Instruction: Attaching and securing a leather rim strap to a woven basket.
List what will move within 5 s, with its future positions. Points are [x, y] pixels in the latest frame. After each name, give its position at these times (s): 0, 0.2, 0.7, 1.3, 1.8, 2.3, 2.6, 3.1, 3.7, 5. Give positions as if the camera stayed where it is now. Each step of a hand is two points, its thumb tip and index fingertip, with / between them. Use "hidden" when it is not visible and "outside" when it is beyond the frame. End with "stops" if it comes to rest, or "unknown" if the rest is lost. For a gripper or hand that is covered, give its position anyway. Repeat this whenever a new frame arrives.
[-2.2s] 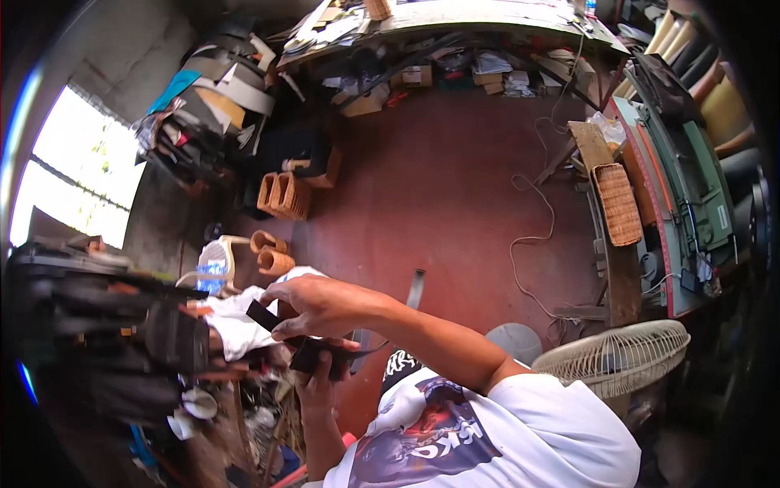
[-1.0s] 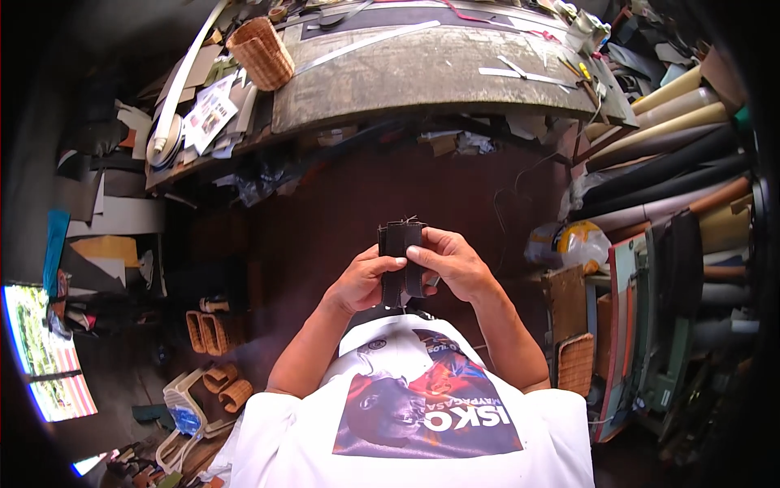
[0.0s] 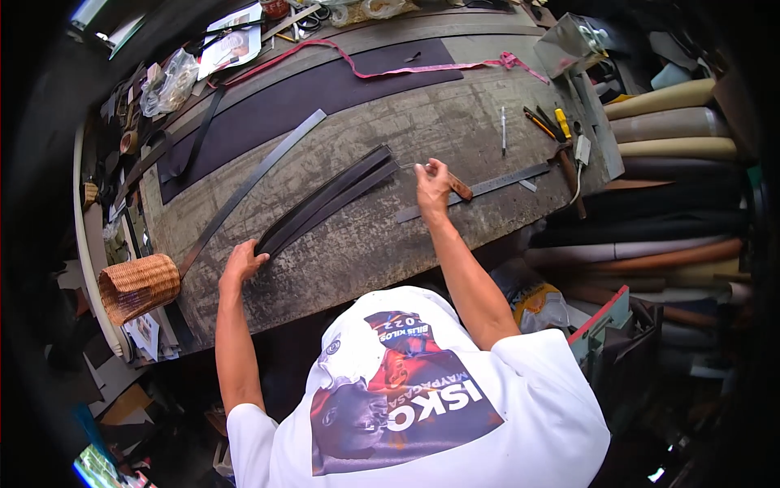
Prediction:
dark leather strap: [334, 207] [340, 211] [314, 231] [310, 235] [314, 238] [339, 257] [342, 277] [350, 227] [364, 253] [359, 258]
dark leather strap: [327, 199] [307, 209] stops
dark leather strap: [321, 193] [302, 203] stops
large black scissors: hidden hidden hidden hidden [319, 12] [319, 12] [322, 19] [395, 71] [427, 225] [427, 214]
left hand: [266, 257]/[256, 248] [270, 264]/[256, 245] [383, 183]/[382, 168] [379, 205]/[373, 191] [356, 243]/[346, 237] [377, 228]/[368, 233] [376, 236]/[373, 238] [324, 167]/[334, 167] [353, 203]/[363, 187] [355, 211]/[370, 192]
right hand: [416, 164]/[426, 159] [471, 194]/[478, 184] [463, 195]/[467, 183] [455, 194]/[462, 182] [463, 188]/[468, 181] [339, 32]/[340, 26] [334, 13]/[334, 7] [428, 99]/[426, 73] [445, 266]/[461, 228] [433, 258]/[462, 202]

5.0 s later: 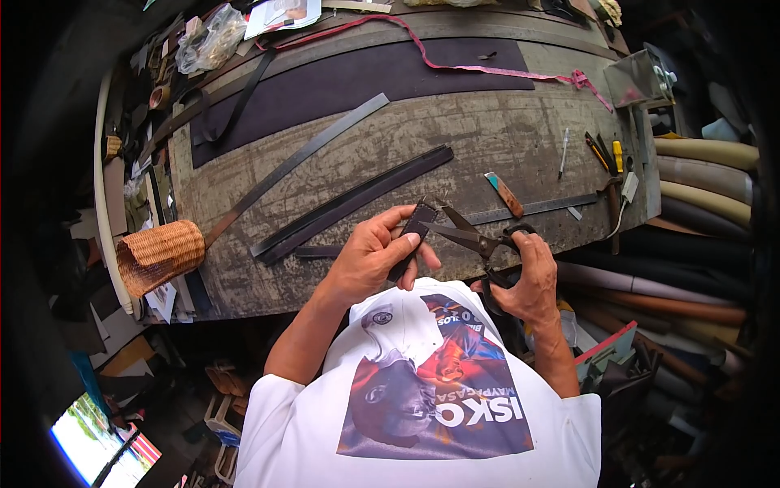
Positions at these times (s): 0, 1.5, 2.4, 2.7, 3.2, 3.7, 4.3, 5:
dark leather strap: [400, 264] [403, 267] [405, 261] [402, 261] [404, 259] [406, 230] [417, 210] [412, 230]
large black scissors: [484, 245] [480, 236] [483, 231] [484, 236] [491, 231] [494, 236] [504, 239] [478, 243]
left hand: [415, 234]/[431, 214] [424, 237]/[439, 228] [422, 233]/[437, 215] [419, 230]/[434, 210] [420, 229]/[435, 214] [419, 229]/[431, 203] [421, 217]/[419, 189] [424, 224]/[410, 191]
right hand: [476, 282]/[515, 234] [488, 266]/[517, 228] [487, 267]/[512, 236] [476, 272]/[516, 234] [484, 271]/[513, 237] [488, 267]/[526, 237] [487, 279]/[527, 246] [485, 276]/[517, 244]

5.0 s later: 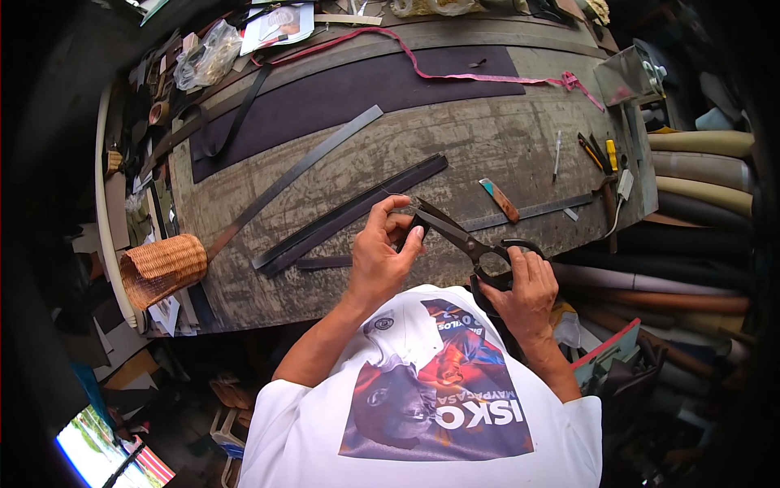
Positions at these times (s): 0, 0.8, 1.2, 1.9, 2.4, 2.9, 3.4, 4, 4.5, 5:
dark leather strap: [408, 238] [417, 254] [416, 243] [420, 236] [415, 252] [418, 255] [386, 277] [378, 228] [318, 181] [318, 181]
dark leather strap: [349, 215] [349, 215] [349, 215] [349, 215] [349, 215] [349, 215] [349, 215] [349, 215] [349, 215] [360, 231]
large black scissors: [473, 248] [467, 252] [469, 254] [508, 237] [477, 248] [479, 248] [524, 221] [535, 143] [505, 217] [484, 248]
left hand: [420, 231]/[405, 201] [426, 241]/[423, 186] [427, 244]/[430, 194] [428, 242]/[415, 192] [424, 241]/[416, 202] [427, 243]/[417, 202] [478, 276]/[479, 234] [273, 285]/[273, 287] [376, 193]/[371, 183] [443, 187]/[442, 181]
right hand: [482, 281]/[512, 248] [480, 288]/[508, 255] [479, 293]/[507, 260] [495, 275]/[530, 259] [482, 284]/[512, 250] [490, 282]/[516, 253] [487, 256]/[506, 239] [506, 156]/[522, 150] [497, 224]/[497, 230] [474, 274]/[494, 264]

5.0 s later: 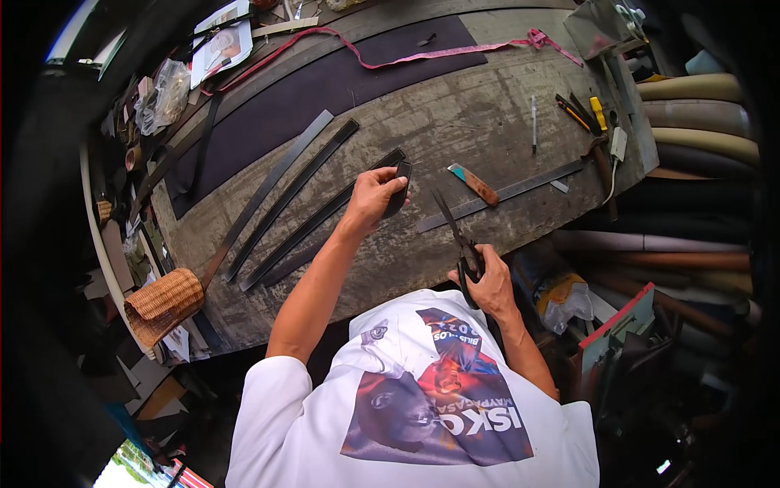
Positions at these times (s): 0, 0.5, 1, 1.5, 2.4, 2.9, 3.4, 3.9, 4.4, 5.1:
dark leather strap: [331, 242] [380, 258] [381, 267] [382, 266] [380, 270] [383, 273] [365, 311] [368, 313] [363, 307] [394, 294]
large black scissors: [461, 242] [443, 241] [450, 242] [453, 241] [464, 236] [470, 228] [441, 241] [444, 239] [465, 228] [492, 221]
left hand: [407, 182]/[407, 176] [396, 226]/[402, 214] [396, 235]/[406, 224] [397, 227]/[406, 220] [401, 237]/[407, 225] [393, 229]/[395, 209] [385, 225]/[406, 218] [388, 225]/[407, 219] [384, 220]/[409, 218] [407, 193]/[399, 180]
right hand: [451, 272]/[475, 257] [444, 279]/[473, 243] [459, 274]/[483, 240] [445, 281]/[478, 247] [454, 274]/[482, 245] [456, 266]/[491, 245] [440, 281]/[476, 240] [450, 276]/[477, 245] [454, 265]/[485, 244] [480, 253]/[499, 244]

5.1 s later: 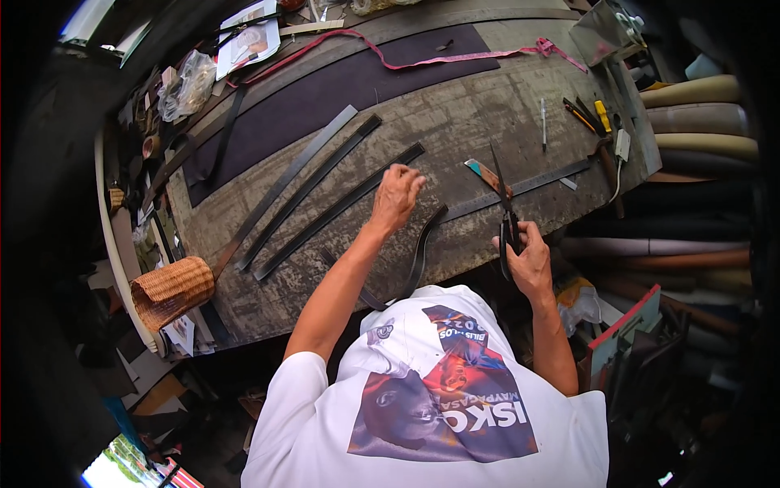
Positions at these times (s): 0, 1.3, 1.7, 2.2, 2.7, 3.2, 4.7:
dark leather strap: [334, 209] [340, 252] [364, 250] [375, 245] [395, 239] [394, 241] [386, 245]
large black scissors: [507, 210] [465, 213] [465, 213] [471, 211] [463, 212] [464, 211] [462, 203]
left hand: [425, 186]/[418, 174] [418, 192]/[418, 188] [419, 191]/[419, 188] [422, 187]/[423, 181] [416, 182]/[423, 182] [414, 181]/[418, 184] [397, 169]/[414, 190]
right hand: [496, 239]/[513, 232] [480, 252]/[499, 213] [479, 253]/[498, 215] [464, 252]/[494, 226] [467, 250]/[498, 214] [468, 246]/[497, 210] [462, 245]/[494, 204]

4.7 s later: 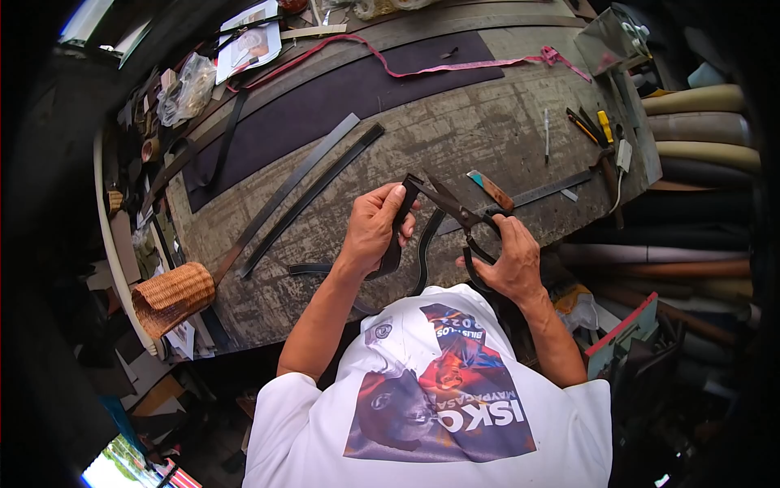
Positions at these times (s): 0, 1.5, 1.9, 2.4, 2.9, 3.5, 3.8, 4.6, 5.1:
dark leather strap: [390, 261] [381, 273] [375, 283] [394, 283] [396, 280] [385, 278] [376, 287] [390, 252] [377, 271]
large black scissors: [466, 217] [499, 197] [469, 223] [443, 245] [444, 243] [494, 211] [516, 198] stops
left hand: [402, 184]/[418, 204] [402, 204]/[417, 202] [389, 216]/[403, 214] [400, 216]/[412, 210] [404, 212]/[415, 202] [385, 213]/[406, 201] [369, 219]/[398, 201] [418, 245]/[416, 233] [384, 243]/[384, 228]
right hand: [465, 259]/[497, 219] [498, 212]/[517, 203] [478, 245]/[499, 214] [447, 272]/[472, 239] [447, 272]/[471, 248] [487, 226]/[507, 216] [518, 222]/[529, 212] [489, 332]/[490, 323] [516, 332]/[520, 329]

